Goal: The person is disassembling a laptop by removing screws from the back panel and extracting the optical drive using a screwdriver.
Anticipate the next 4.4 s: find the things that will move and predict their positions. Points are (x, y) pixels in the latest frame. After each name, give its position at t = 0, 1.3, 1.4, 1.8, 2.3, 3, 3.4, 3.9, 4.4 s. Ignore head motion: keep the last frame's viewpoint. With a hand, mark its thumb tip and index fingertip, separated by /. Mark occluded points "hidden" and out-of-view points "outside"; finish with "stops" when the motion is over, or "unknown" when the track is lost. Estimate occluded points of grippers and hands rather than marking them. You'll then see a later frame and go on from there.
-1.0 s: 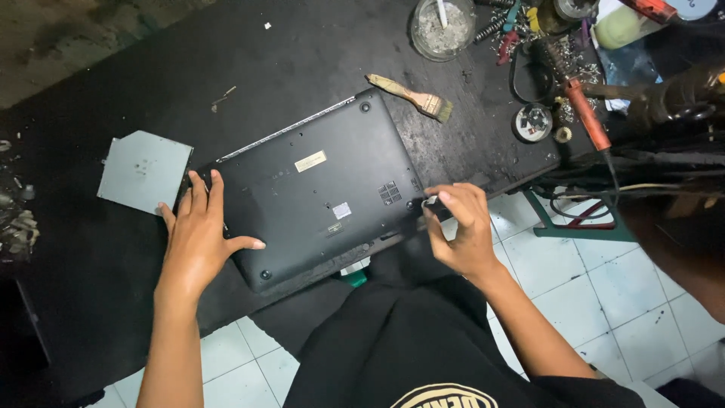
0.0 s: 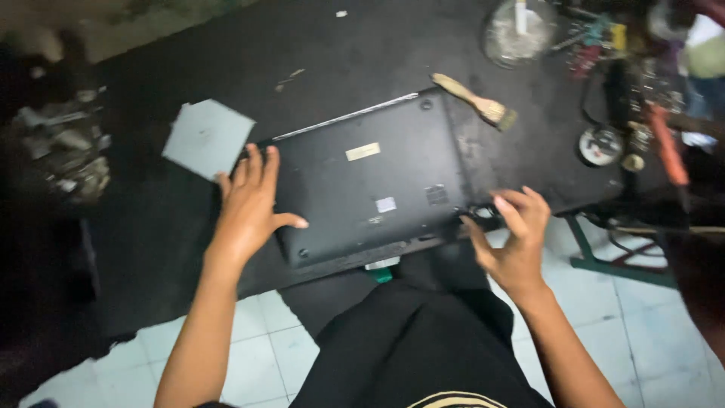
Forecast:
small black and silver screwdriver: (485, 213) (434, 227) (430, 228) (432, 228) (432, 226) (433, 212) (387, 194) (372, 200) (371, 199)
right hand: (467, 220)/(496, 199) (426, 230)/(446, 223) (426, 232)/(432, 224) (427, 232)/(440, 225) (427, 231)/(437, 223) (415, 216)/(450, 195) (378, 202)/(398, 173) (375, 206)/(370, 197) (371, 204)/(368, 189)

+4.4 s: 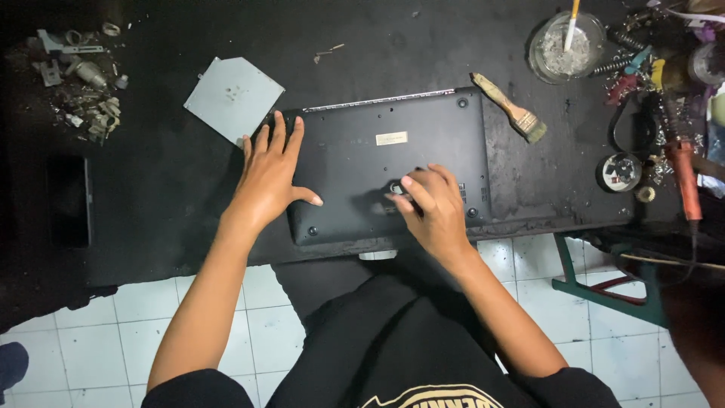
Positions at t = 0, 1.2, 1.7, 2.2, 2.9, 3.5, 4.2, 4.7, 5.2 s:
small black and silver screwdriver: (399, 187) (392, 189) (383, 221) (369, 232) (347, 231) (298, 250) (296, 240) (303, 168) (283, 180)
left hand: (316, 205)/(299, 122) (316, 205)/(299, 123) (318, 205)/(299, 123) (317, 204)/(299, 123) (316, 206)/(298, 124) (312, 211)/(297, 126) (299, 214)/(295, 128) (295, 214)/(292, 125) (274, 195)/(297, 132)
right hand: (395, 193)/(401, 175) (387, 197)/(389, 182) (373, 233)/(383, 210) (378, 238)/(355, 240) (342, 243)/(354, 217) (306, 248)/(283, 247) (308, 248)/(272, 251) (298, 184)/(306, 144) (277, 188)/(257, 181)

